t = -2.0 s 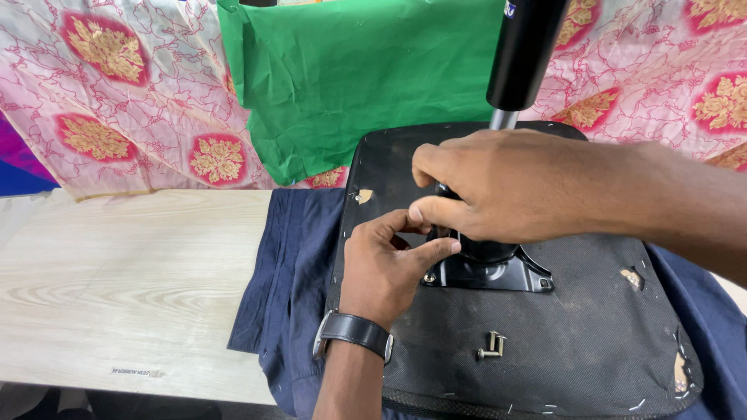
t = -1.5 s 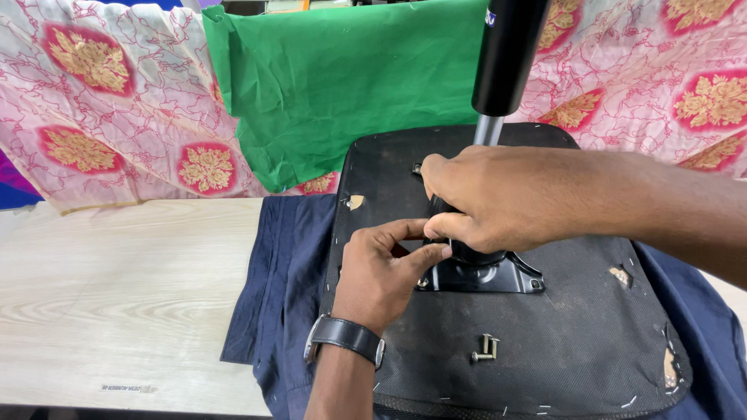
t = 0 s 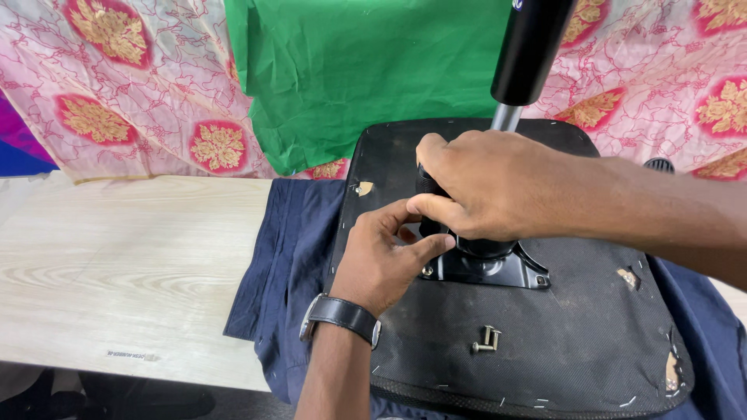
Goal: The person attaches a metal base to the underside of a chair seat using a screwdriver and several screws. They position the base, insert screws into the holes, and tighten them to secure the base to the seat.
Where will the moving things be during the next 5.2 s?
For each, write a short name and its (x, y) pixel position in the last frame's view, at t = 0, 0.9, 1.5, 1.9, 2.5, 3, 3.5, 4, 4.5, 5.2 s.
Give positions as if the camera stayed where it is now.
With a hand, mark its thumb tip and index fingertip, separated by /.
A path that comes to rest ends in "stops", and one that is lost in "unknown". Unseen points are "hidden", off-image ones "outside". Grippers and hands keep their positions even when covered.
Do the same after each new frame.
black-handled screwdriver: (430, 218) (436, 214) (431, 223) (443, 222) (426, 211) (437, 220) (436, 220) (444, 206) (437, 208) (420, 210)
left hand: (454, 243)/(446, 221) (455, 241)/(443, 229) (444, 243)/(446, 237) (457, 242)/(434, 224) (446, 235)/(432, 223) (441, 236)/(443, 221) (450, 238)/(432, 222) (460, 240)/(431, 234) (452, 245)/(430, 229) (438, 224)/(421, 217)
right hand: (408, 213)/(449, 172) (433, 231)/(431, 201) (411, 212)/(467, 206) (424, 195)/(491, 200) (442, 212)/(447, 186) (427, 203)/(481, 197) (436, 194)/(486, 205) (425, 216)/(461, 207) (421, 227)/(454, 205) (408, 208)/(456, 194)

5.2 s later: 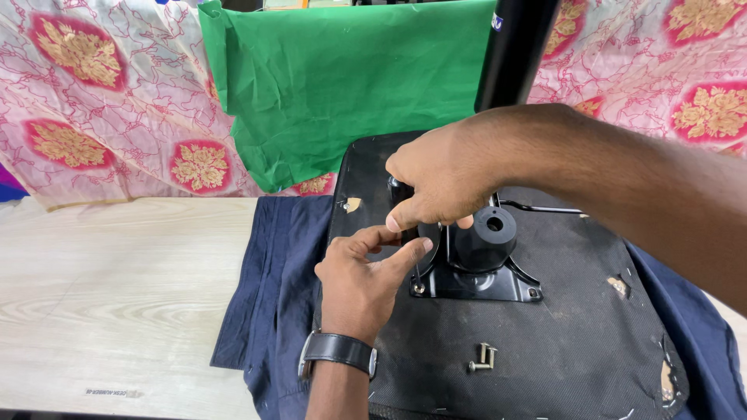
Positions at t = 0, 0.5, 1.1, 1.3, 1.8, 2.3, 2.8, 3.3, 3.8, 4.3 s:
black-handled screwdriver: (407, 228) (412, 225) (416, 228) (418, 230) (418, 232) (426, 240) (433, 233) (416, 228) (434, 244) (437, 241)
left hand: (427, 241)/(410, 233) (424, 246)/(406, 232) (437, 243)/(413, 226) (450, 243)/(415, 237) (443, 251)/(425, 238) (443, 257)/(440, 247) (438, 258)/(426, 238) (436, 257)/(422, 240) (442, 259)/(443, 247) (418, 301)/(418, 290)
right hand: (395, 228)/(443, 210) (428, 223)/(403, 197) (415, 223)/(413, 183) (416, 223)/(435, 203) (408, 228)/(467, 236) (423, 217)/(465, 225) (460, 240)/(436, 208) (405, 240)/(445, 204) (422, 221)/(480, 226) (430, 225)/(450, 211)

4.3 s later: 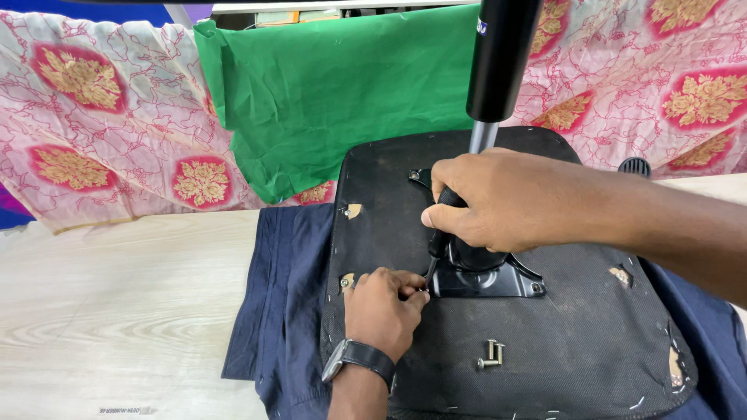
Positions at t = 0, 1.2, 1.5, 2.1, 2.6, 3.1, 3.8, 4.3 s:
black-handled screwdriver: (440, 236) (427, 251) (430, 239) (444, 234) (432, 241) (441, 244) (426, 238) (438, 240)
right hand: (432, 220)/(450, 206) (408, 232)/(464, 244) (414, 252)/(434, 231) (431, 210)/(477, 213) (416, 230)/(479, 236) (469, 242)/(453, 244) (430, 231)/(431, 200) (399, 198)/(480, 215)

